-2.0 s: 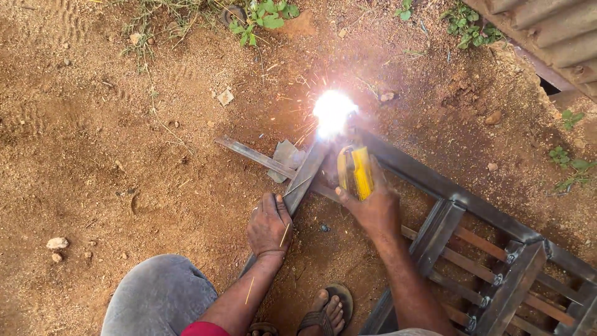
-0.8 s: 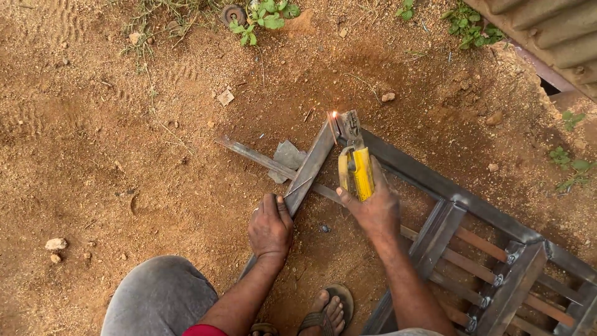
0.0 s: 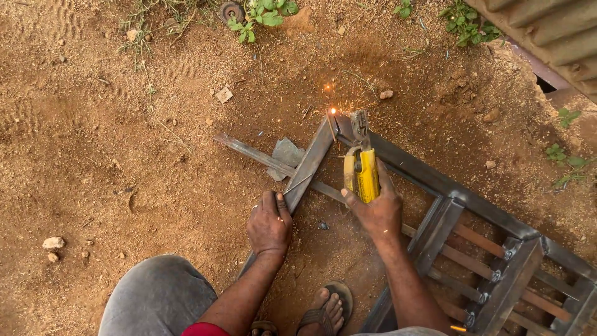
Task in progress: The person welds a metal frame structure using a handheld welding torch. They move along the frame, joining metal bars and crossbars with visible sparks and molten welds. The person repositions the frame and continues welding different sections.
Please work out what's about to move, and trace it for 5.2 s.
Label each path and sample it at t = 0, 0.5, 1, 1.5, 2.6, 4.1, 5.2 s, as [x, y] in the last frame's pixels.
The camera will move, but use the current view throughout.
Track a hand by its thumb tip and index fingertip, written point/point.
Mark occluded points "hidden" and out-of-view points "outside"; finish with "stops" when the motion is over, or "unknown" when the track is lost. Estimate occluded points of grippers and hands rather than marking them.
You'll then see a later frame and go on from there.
yellow welding electrode holder: [363, 164] [372, 179] [381, 193] [402, 206] [405, 203] [370, 161] [369, 159]
short copper-coloured filler rod: [332, 128] [332, 128] [332, 128] [332, 128] [349, 131] [340, 130] [339, 128]
thin grey welding rod stub: [298, 184] [300, 198] [321, 217] [347, 240] [347, 240] hidden hidden
left hand: [279, 194]/[275, 200] [286, 197]/[278, 200] [291, 197]/[283, 199] [309, 234]/[315, 213] [338, 145]/[335, 140] [344, 144]/[339, 145] [344, 141]/[342, 144]
right hand: [344, 189]/[376, 157] [353, 205]/[382, 173] [362, 218]/[391, 185] [383, 226]/[408, 194] [387, 224]/[413, 193] [354, 189]/[380, 152] [356, 186]/[378, 157]

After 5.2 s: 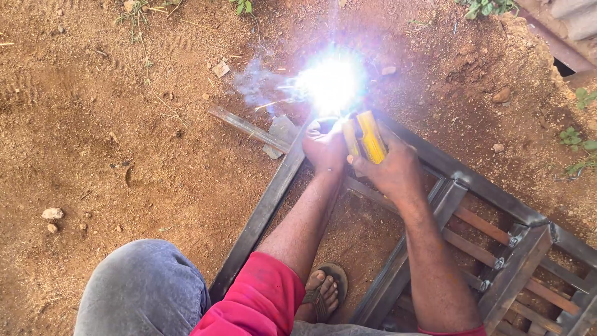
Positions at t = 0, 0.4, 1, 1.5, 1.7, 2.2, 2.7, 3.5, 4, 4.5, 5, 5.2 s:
right hand: [351, 163]/[375, 134] [348, 162]/[374, 122] [350, 161]/[377, 120] [347, 160]/[370, 123] [348, 161]/[371, 123] [349, 165]/[375, 125] [352, 165]/[377, 127] [356, 167]/[384, 130] [351, 164]/[376, 127] stops

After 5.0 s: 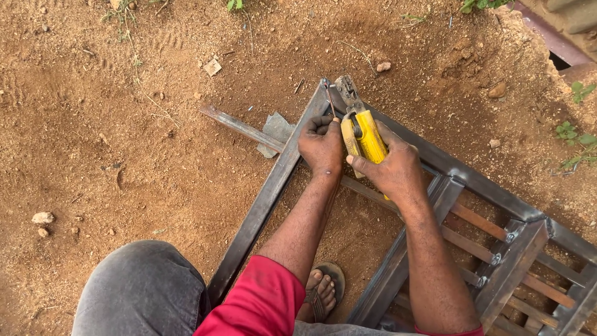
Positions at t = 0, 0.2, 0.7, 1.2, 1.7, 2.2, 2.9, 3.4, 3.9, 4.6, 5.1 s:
left hand: [334, 123]/[330, 122] [334, 124]/[330, 121] [336, 126]/[331, 124] [335, 123]/[331, 123] [334, 123]/[330, 122] [334, 122]/[330, 121] [335, 122]/[330, 122] [335, 120]/[330, 122] [335, 121]/[330, 120] [290, 146]/[279, 137] [277, 149]/[274, 149]

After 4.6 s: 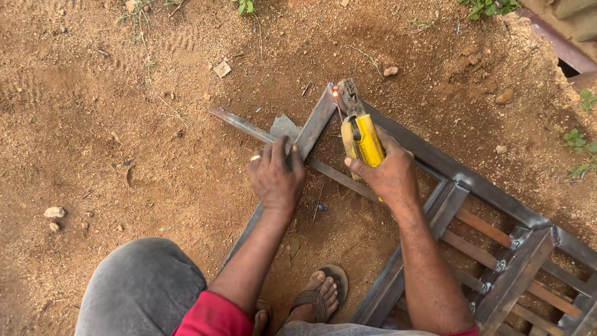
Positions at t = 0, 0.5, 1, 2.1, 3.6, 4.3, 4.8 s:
yellow welding electrode holder: [362, 135] [360, 138] [357, 139] [358, 143] [358, 140] [361, 138] [361, 150]
left hand: [297, 148]/[286, 139] [284, 151]/[280, 150] [284, 151]/[281, 149] [283, 152]/[281, 145] [284, 153]/[284, 148] stops
right hand: [345, 161]/[370, 125] [343, 164]/[369, 131] [341, 163]/[362, 128] [343, 167]/[364, 131] [342, 164]/[367, 132] [344, 159]/[367, 128] [347, 175]/[373, 146]

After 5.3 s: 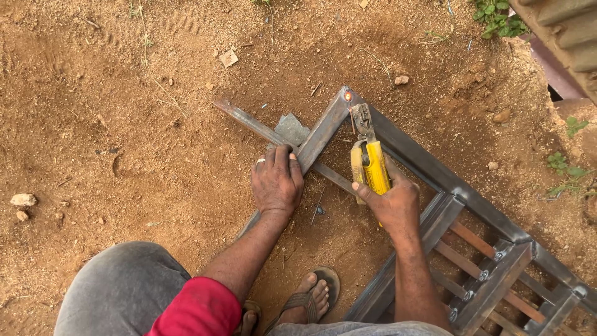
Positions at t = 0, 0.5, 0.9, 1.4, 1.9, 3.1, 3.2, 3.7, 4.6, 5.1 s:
yellow welding electrode holder: [370, 161] [370, 159] [371, 160] [370, 160] [374, 158] [434, 163] [444, 167] [579, 217] outside outside
left hand: [292, 154]/[288, 151] [292, 154]/[289, 152] [292, 155]/[289, 148] [293, 157]/[288, 149] [292, 155]/[288, 149] [292, 156]/[290, 151] [294, 156]/[291, 150] [296, 156]/[288, 148] outside unknown
right hand: [352, 185]/[382, 157] [350, 188]/[390, 151] [350, 189]/[388, 151] [350, 187]/[387, 151] [355, 186]/[394, 153] [454, 184]/[425, 154] [442, 200]/[426, 164] [542, 223]/[555, 236] outside outside

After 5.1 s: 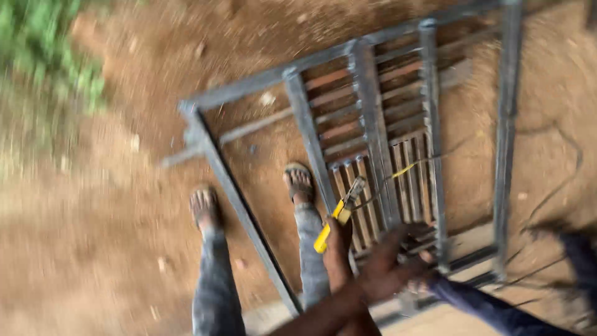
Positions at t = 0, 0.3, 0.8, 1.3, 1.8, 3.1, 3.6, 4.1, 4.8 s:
yellow welding electrode holder: [339, 216] [313, 235] [306, 230] [312, 232] [314, 230] [305, 224] [314, 225] [320, 216] [311, 228]
left hand: [430, 266]/[427, 232] outside/[467, 331] outside outside [366, 280]/[374, 271] [170, 233]/[178, 214] [236, 214]/[229, 198] [248, 213]/[250, 206] [238, 201]/[235, 194]
right hand: [340, 227]/[357, 216] [297, 234]/[319, 225] [288, 237]/[308, 226] [295, 236]/[314, 226] [297, 232]/[317, 221] [290, 232]/[305, 219] [298, 236]/[314, 222] [310, 232]/[322, 223] [304, 237]/[303, 232]

